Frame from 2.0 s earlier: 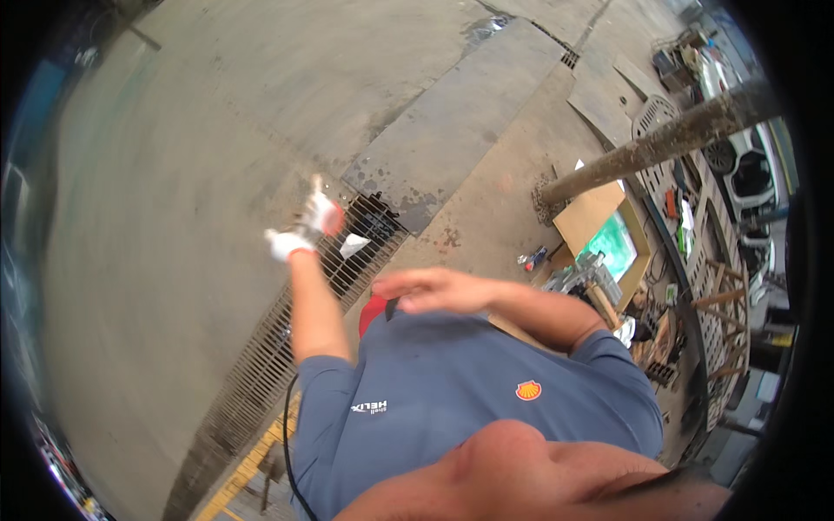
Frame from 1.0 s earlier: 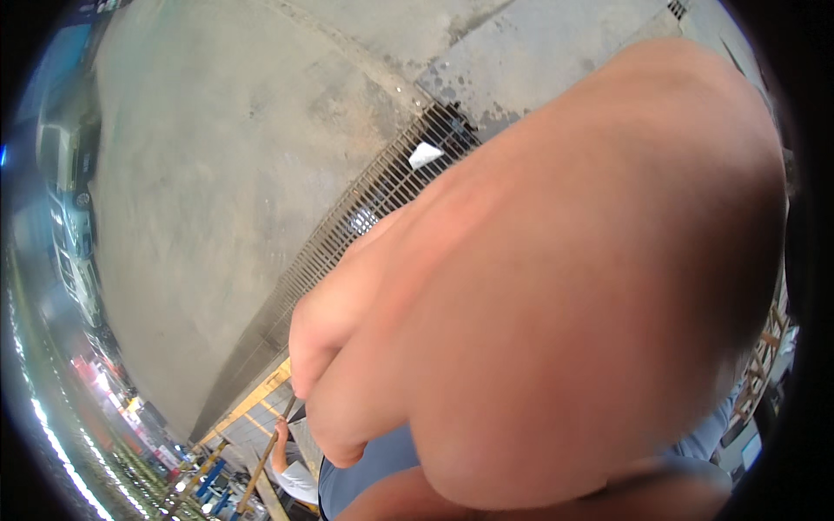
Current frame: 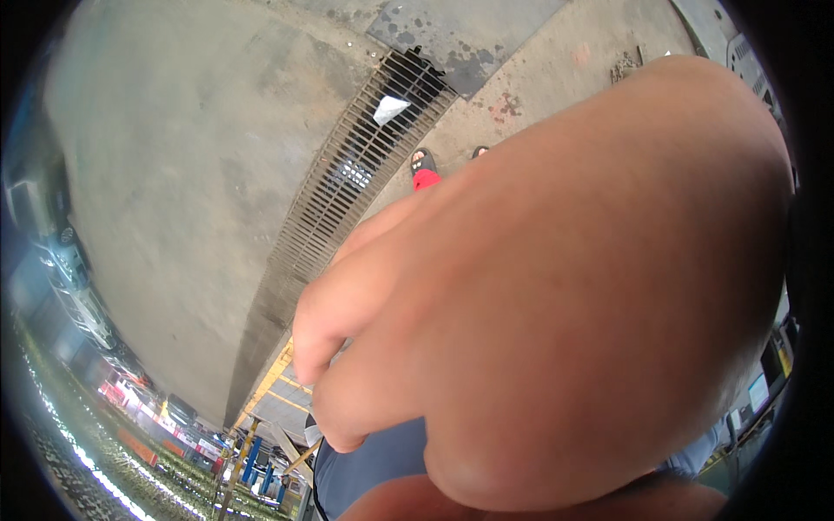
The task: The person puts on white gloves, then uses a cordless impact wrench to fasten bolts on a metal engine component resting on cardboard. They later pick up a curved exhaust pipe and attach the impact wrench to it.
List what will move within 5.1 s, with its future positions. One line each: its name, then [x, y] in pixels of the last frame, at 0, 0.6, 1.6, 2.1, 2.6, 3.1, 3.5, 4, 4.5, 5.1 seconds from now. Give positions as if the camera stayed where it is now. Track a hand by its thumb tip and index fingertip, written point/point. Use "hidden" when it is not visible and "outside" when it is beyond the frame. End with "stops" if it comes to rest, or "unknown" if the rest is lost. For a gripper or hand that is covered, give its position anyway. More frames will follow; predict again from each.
left hand: [368, 281]/[375, 292] [344, 243]/[354, 257] [562, 297]/[535, 303] [601, 337]/[585, 320] [663, 314]/[645, 314] [674, 314]/[658, 314] [735, 239]/[723, 240] [732, 297]/[718, 312] [685, 312]/[679, 318] [660, 316]/[642, 317]
right hand: [496, 399]/[444, 397] [382, 518]/[349, 515] [512, 298]/[507, 279] [584, 385]/[599, 373] outside/[641, 517] [694, 498]/[708, 488] [704, 458]/[709, 454] [642, 317]/[641, 304] [658, 334]/[656, 318] [644, 320]/[650, 313]

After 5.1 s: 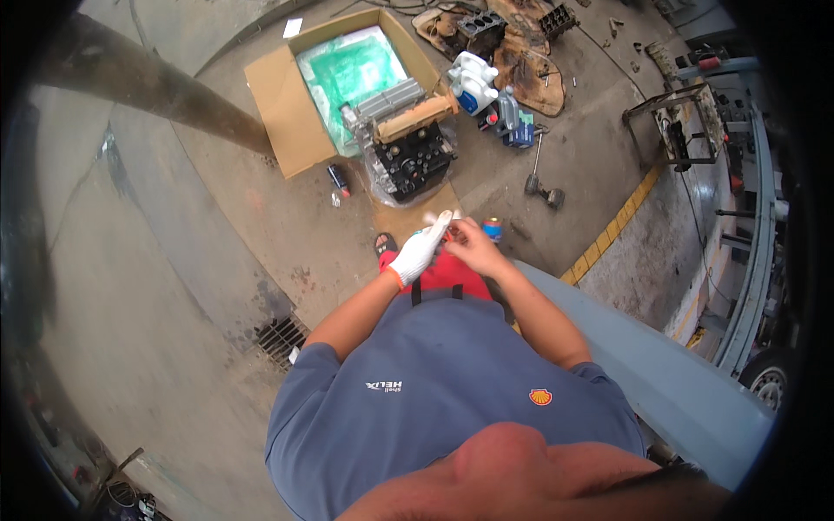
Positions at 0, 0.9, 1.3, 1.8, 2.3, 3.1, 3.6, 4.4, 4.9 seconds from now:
left hand: [442, 218]/[447, 243] [425, 267]/[411, 267] [462, 248]/[451, 252] [515, 234]/[501, 240] [526, 223]/[510, 231] [432, 178]/[446, 184] [435, 164]/[436, 163] [396, 143]/[391, 140] [394, 141]/[391, 137]
right hand: [446, 246]/[445, 227] [422, 252]/[420, 257] [466, 227]/[466, 230] [491, 196]/[480, 195] [478, 174]/[461, 173] [458, 175]/[455, 172] [442, 171]/[440, 170] [427, 131]/[425, 125] [439, 122]/[441, 118]

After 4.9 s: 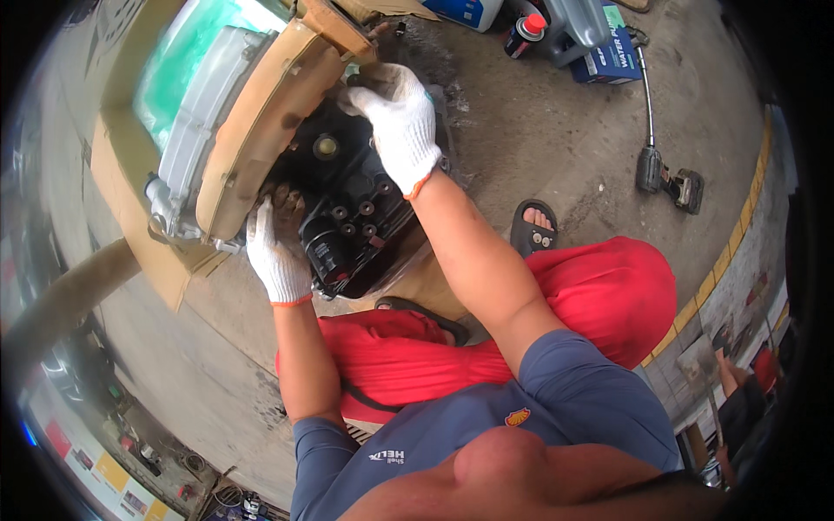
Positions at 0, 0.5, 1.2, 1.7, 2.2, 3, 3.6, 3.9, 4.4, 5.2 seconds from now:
left hand: [262, 204]/[263, 186] [263, 203]/[262, 185] [264, 202]/[266, 184] [264, 202]/[264, 184] [265, 202]/[268, 184] [270, 197]/[276, 180] [345, 215]/[360, 207] [519, 290]/[520, 276] [312, 228]/[324, 232] unknown
right hand: [352, 90]/[364, 70] [339, 86]/[354, 57] [340, 82]/[361, 63] [356, 72]/[350, 72] [353, 72]/[352, 63] [359, 71]/[351, 67] [401, 96]/[396, 98] [644, 221]/[637, 219] [732, 372]/[712, 380] unknown

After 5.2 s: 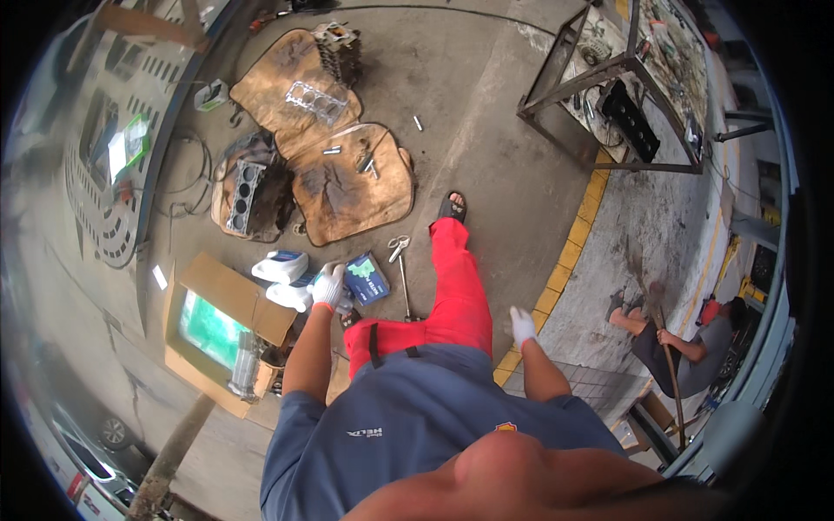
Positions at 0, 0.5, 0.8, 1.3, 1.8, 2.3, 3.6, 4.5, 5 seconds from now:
cordless impact wrench: [426, 317] [426, 317] [426, 317] [426, 317] [426, 317] [426, 317] [426, 317] [442, 325] [460, 361]
long metal extension bar: [405, 287] [405, 287] [405, 287] [405, 287] [405, 287] [405, 287] [405, 287] [411, 317] [430, 344]
deep metal socket: [374, 172] [374, 172] [374, 172] [367, 178] [336, 158] [365, 369] hidden hidden hidden
left hand: [328, 275]/[328, 270] [375, 197]/[370, 203] [361, 191]/[355, 198] [357, 168]/[363, 169] [314, 154]/[329, 140] [377, 366]/[378, 364] [457, 338]/[446, 336] [418, 329]/[426, 318] [436, 331]/[444, 327]
right hand: [500, 302]/[497, 304] [457, 185]/[448, 193] [436, 198]/[427, 203] [432, 197]/[427, 204] [429, 185]/[426, 192] [514, 174]/[516, 175] [421, 309]/[418, 292] [459, 323]/[446, 314] [472, 356]/[465, 354]

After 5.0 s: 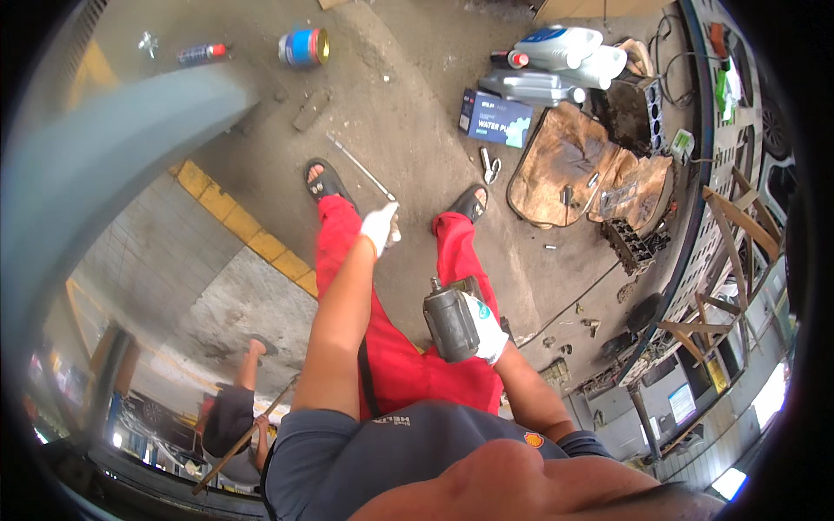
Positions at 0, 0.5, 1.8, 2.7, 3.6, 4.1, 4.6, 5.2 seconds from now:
cordless impact wrench: [453, 320] [418, 465] hidden outside outside hidden hidden hidden
long metal extension bar: [361, 168] [256, 266] hidden hidden hidden hidden hidden hidden
deep metal socket: hidden [374, 364] hidden outside outside outside outside outside
left hand: [394, 199]/[397, 217] [384, 280]/[418, 298] unknown
right hand: [443, 332]/[432, 309] [435, 431]/[442, 378] unknown

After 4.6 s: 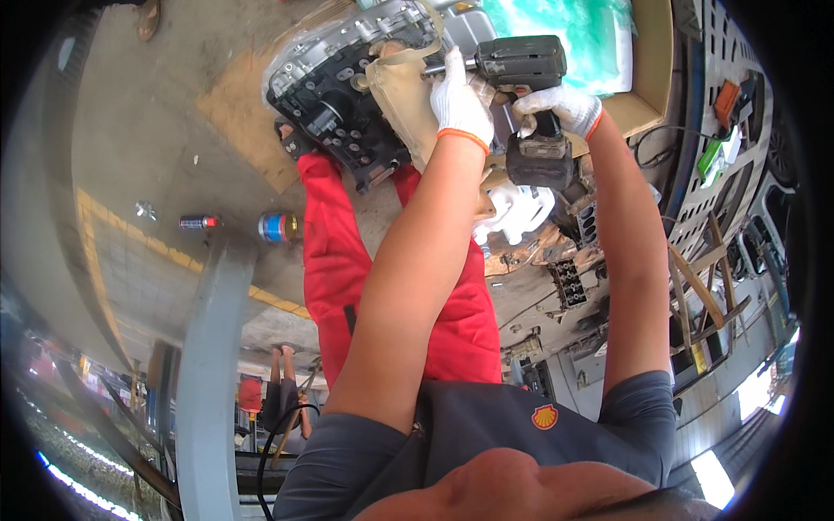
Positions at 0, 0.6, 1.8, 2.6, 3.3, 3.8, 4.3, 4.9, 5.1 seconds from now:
cordless impact wrench: [528, 78] [529, 76] [536, 66] [544, 166] [536, 157] [535, 154] [534, 158] [578, 199] [570, 240]
deep metal socket: [440, 69] [443, 73] [449, 69] [480, 157] [470, 156] [470, 155] [469, 157] [516, 168] [510, 196]
left hand: [450, 48]/[456, 52] [453, 55]/[459, 54] [460, 53]/[474, 55] [490, 143]/[506, 150] [479, 141]/[492, 149] [479, 138]/[490, 145] [479, 138]/[490, 144] [527, 158]/[539, 166] [528, 191]/[537, 186]
right hand: [521, 102]/[514, 103] [524, 105]/[508, 92] [539, 99]/[535, 106] [539, 190]/[528, 183] [533, 185]/[526, 177] [532, 182]/[529, 180] [532, 186]/[524, 174] [566, 224]/[558, 203] [556, 266]/[543, 239]

